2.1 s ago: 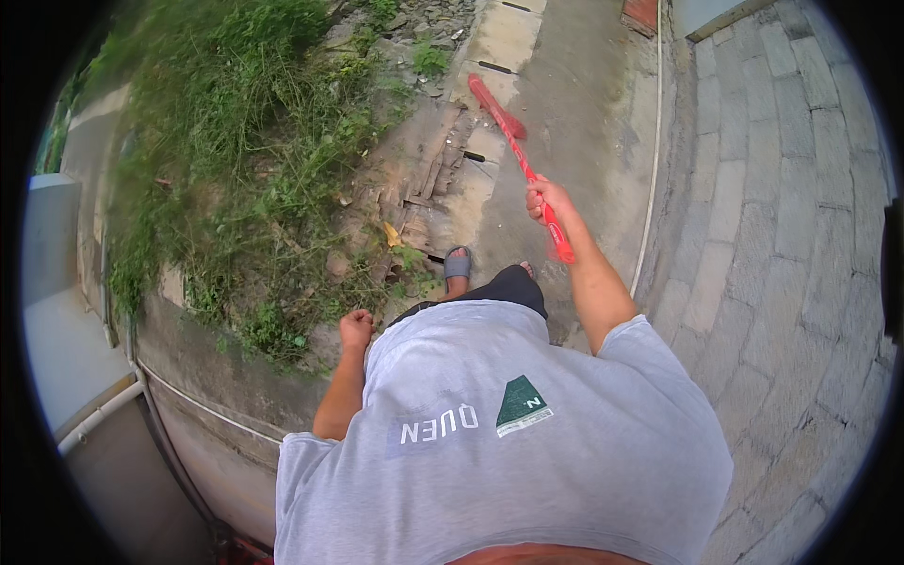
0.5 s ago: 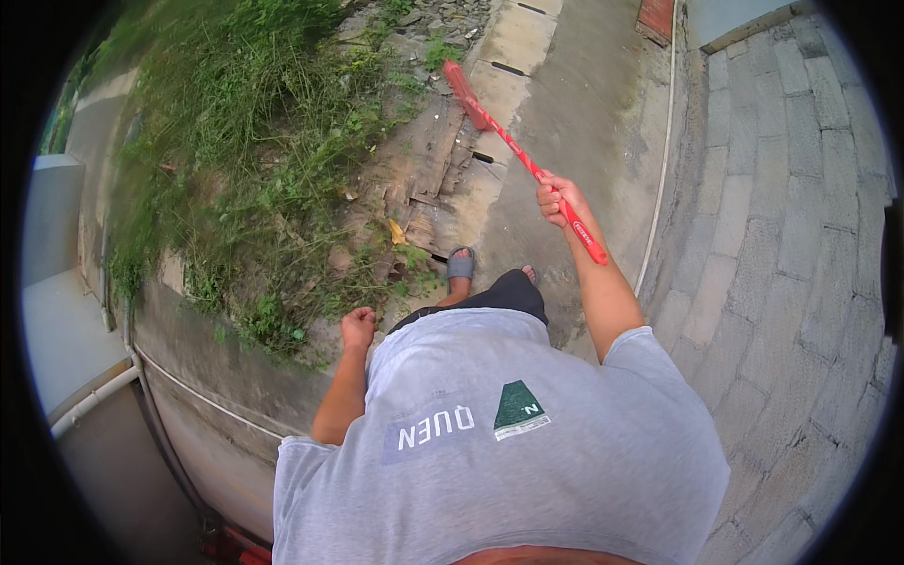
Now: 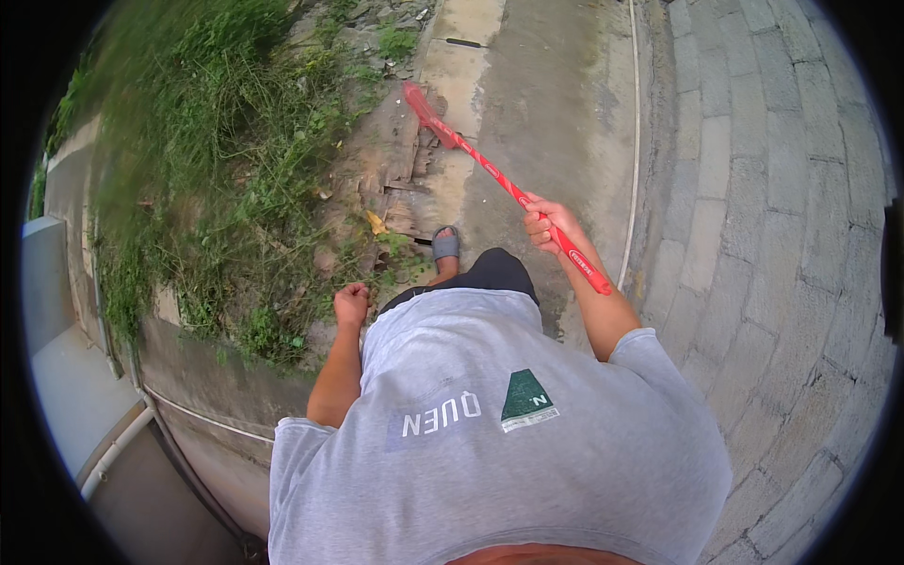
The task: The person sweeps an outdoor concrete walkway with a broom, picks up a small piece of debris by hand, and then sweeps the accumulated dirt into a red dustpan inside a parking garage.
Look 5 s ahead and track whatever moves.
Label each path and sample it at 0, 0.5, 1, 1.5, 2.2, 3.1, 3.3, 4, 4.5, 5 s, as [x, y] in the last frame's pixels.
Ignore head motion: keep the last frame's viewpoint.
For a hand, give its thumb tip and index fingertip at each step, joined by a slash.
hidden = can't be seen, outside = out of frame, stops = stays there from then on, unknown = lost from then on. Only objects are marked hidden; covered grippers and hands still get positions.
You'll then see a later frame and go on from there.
red broom: [497, 175] [515, 241] [607, 344] [521, 321] [500, 238] [616, 347] [627, 328] [656, 169] [641, 9] [680, 45]
left hand: [366, 289]/[366, 287] [374, 294]/[373, 292] [380, 314]/[380, 312] [364, 304]/[365, 303] [355, 292]/[356, 293] [416, 174]/[416, 174] [466, 118]/[468, 117] [468, 48]/[467, 49] [452, 8]/[456, 8] [497, 8]/[496, 12]
right hand: [531, 207]/[520, 193] [530, 273]/[525, 252] [596, 396]/[600, 376] [512, 333]/[516, 345] [488, 259]/[493, 257] [607, 350]/[607, 353] [615, 323]/[614, 326] [639, 149]/[642, 150] [632, 6]/[632, 11] [673, 47]/[671, 50]

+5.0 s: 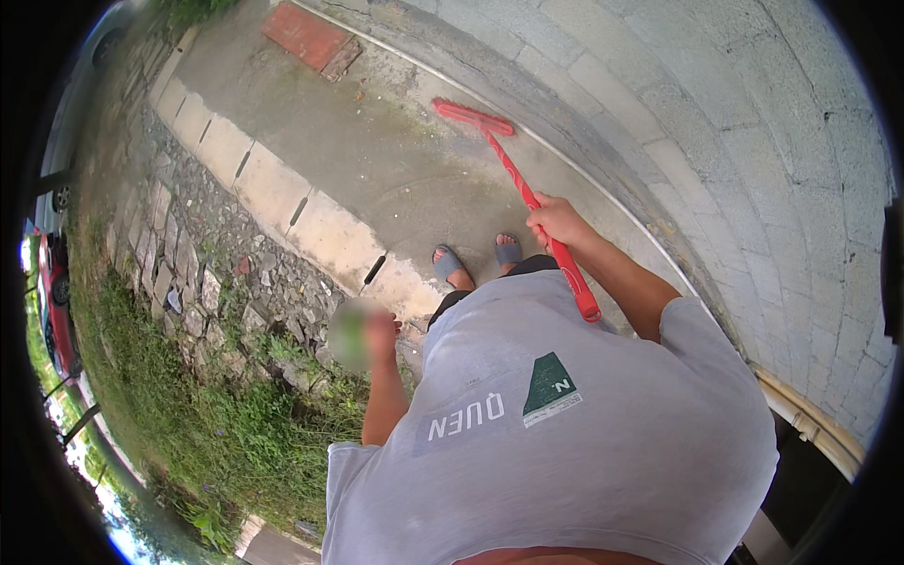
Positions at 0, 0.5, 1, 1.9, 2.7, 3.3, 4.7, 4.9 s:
red broom: [523, 188] [440, 172] [439, 201] [395, 249] [479, 273] [409, 286] [335, 356] [346, 325]
left hand: [386, 316]/[387, 312] [407, 352]/[406, 347] [400, 336]/[401, 329] [403, 349]/[404, 342] [473, 388]/[472, 384] [466, 393]/[465, 388] [475, 405]/[475, 399] [472, 397]/[474, 394]
right hand: [530, 222]/[525, 208] [500, 191]/[485, 181] [483, 210]/[474, 203] [451, 240]/[434, 235] [485, 265]/[498, 262] [434, 256]/[441, 261] [339, 337]/[342, 341] [360, 302]/[365, 308]

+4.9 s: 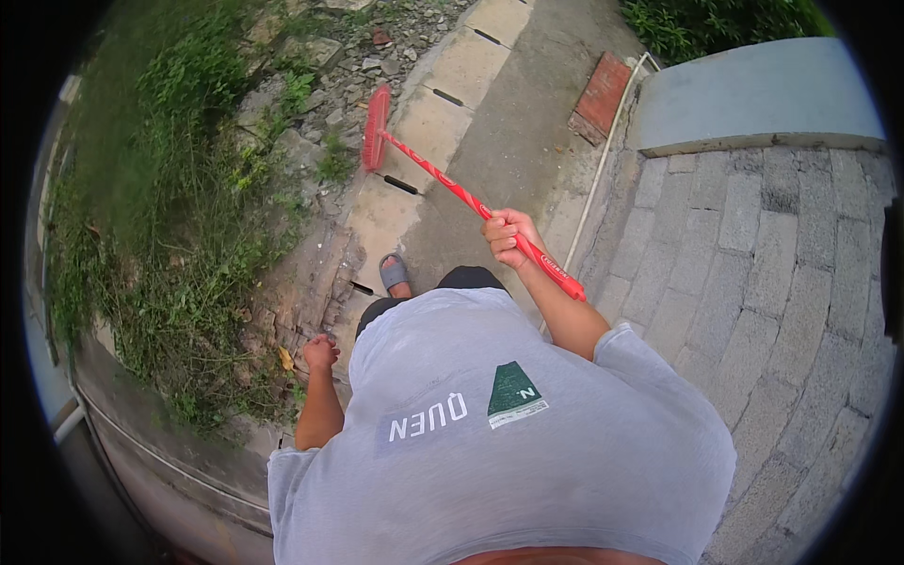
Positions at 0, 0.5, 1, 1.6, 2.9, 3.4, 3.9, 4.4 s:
red broom: [463, 195] [587, 255] [619, 177] [611, 160] [606, 197] [615, 190] [625, 173] [622, 133]
left hand: [325, 334]/[329, 335] [337, 240]/[340, 236] [376, 191]/[377, 189] [369, 166]/[369, 161] [383, 157]/[384, 147] [384, 159]/[384, 154] [430, 133]/[429, 129] [600, 113]/[603, 125]
right hand: [498, 212]/[498, 219] [582, 266]/[584, 269] [606, 190]/[612, 186] [602, 182]/[609, 176] [593, 208]/[597, 203] [609, 223]/[612, 221] [617, 202]/[617, 193] [657, 159]/[641, 144]

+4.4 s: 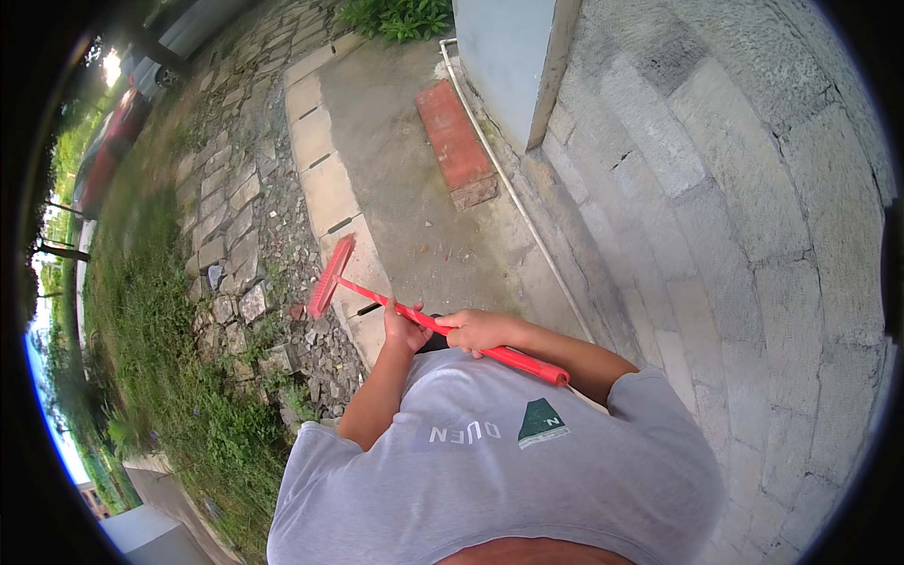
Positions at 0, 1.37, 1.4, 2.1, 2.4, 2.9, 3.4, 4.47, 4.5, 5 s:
red broom: [421, 319] [387, 272] [387, 272] [385, 277] [388, 296] [393, 348] [329, 372] [280, 389] [279, 387] [283, 312]
red wooden plank: [455, 141] [455, 141] [455, 141] [443, 144] [429, 130] [442, 87] [403, 96] [150, 297] [149, 301] [221, 299]
small red and white scrap: hidden [505, 189] [507, 191] [506, 192] [483, 163] hidden hidden hidden hidden hidden
left hand: [402, 299]/[416, 306] [383, 281]/[389, 274] [384, 281]/[390, 274] [385, 283]/[391, 276] [387, 295]/[393, 293] [382, 351]/[390, 344] [325, 376]/[327, 366] [275, 390]/[276, 386] [273, 388]/[275, 383] [276, 327]/[281, 328]
right hand: [450, 340]/[437, 320] [500, 185]/[502, 184] [499, 186]/[502, 185] [491, 187]/[497, 189] [468, 158]/[472, 158] [467, 72]/[472, 70] [409, 74]/[414, 71] [201, 343]/[204, 342] [208, 350]/[211, 349] [251, 267]/[255, 271]

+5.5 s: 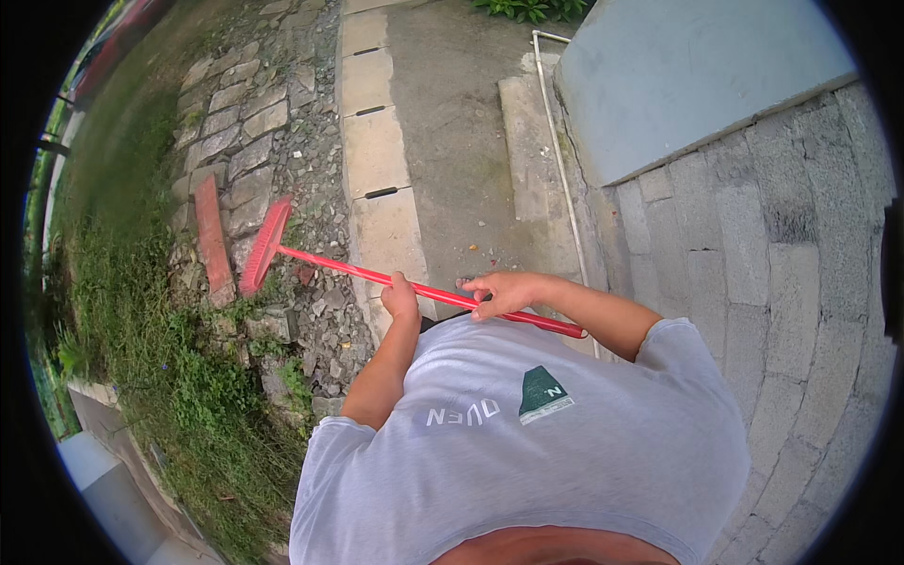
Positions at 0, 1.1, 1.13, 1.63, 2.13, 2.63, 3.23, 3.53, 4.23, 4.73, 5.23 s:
red broom: [403, 284] [524, 130] [527, 126] [545, 193] [556, 182] [573, 197] [576, 218] [577, 213] [579, 176] [558, 145] [543, 210]
left hand: [397, 277]/[408, 286] [364, 427]/[366, 438] [371, 428]/[374, 439] [383, 381]/[384, 393] [380, 359]/[384, 374] [384, 319]/[386, 333] [381, 330]/[382, 343] [379, 314]/[380, 329] [381, 328]/[381, 344] [377, 331]/[379, 346] [390, 374]/[393, 389]
right hand: [476, 311]/[462, 285] [546, 162]/[541, 148] [544, 154]/[540, 142] [581, 234]/[574, 219] [567, 212]/[567, 198] [582, 224]/[580, 211] [593, 255]/[590, 242] [586, 248]/[586, 230] [596, 216]/[595, 198] [579, 172]/[567, 157] [566, 256]/[563, 232]

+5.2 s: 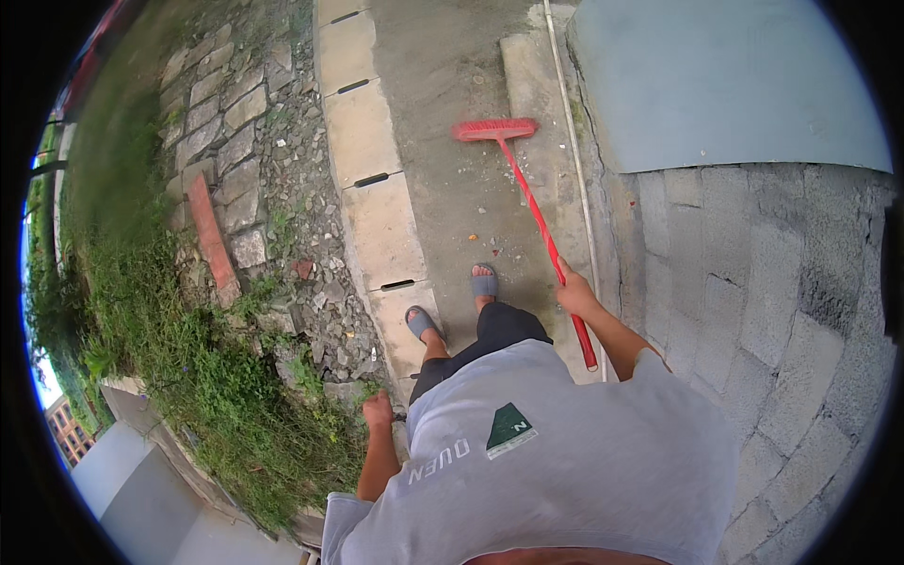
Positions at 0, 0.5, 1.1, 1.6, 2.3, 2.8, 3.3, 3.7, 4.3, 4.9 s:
red broom: [542, 229] [560, 190] [561, 262] [550, 304] [544, 338] [552, 342] [546, 265] [507, 306] [455, 267] [524, 293]
left hand: [380, 391]/[385, 402] [364, 344]/[366, 359] [347, 358]/[349, 367] [347, 374]/[341, 381] [345, 359]/[346, 370] [346, 361]/[344, 367] [339, 375]/[342, 386] [358, 406]/[362, 416] [361, 419]/[367, 426] [344, 394]/[351, 400]
right hand: [563, 288]/[565, 257] [568, 233]/[572, 209] [558, 305]/[568, 278] [539, 347]/[553, 320] [542, 389]/[554, 358] [542, 386]/[555, 356] [549, 304]/[558, 273] [519, 342]/[526, 307] [460, 307]/[466, 277] [520, 325]/[523, 307]

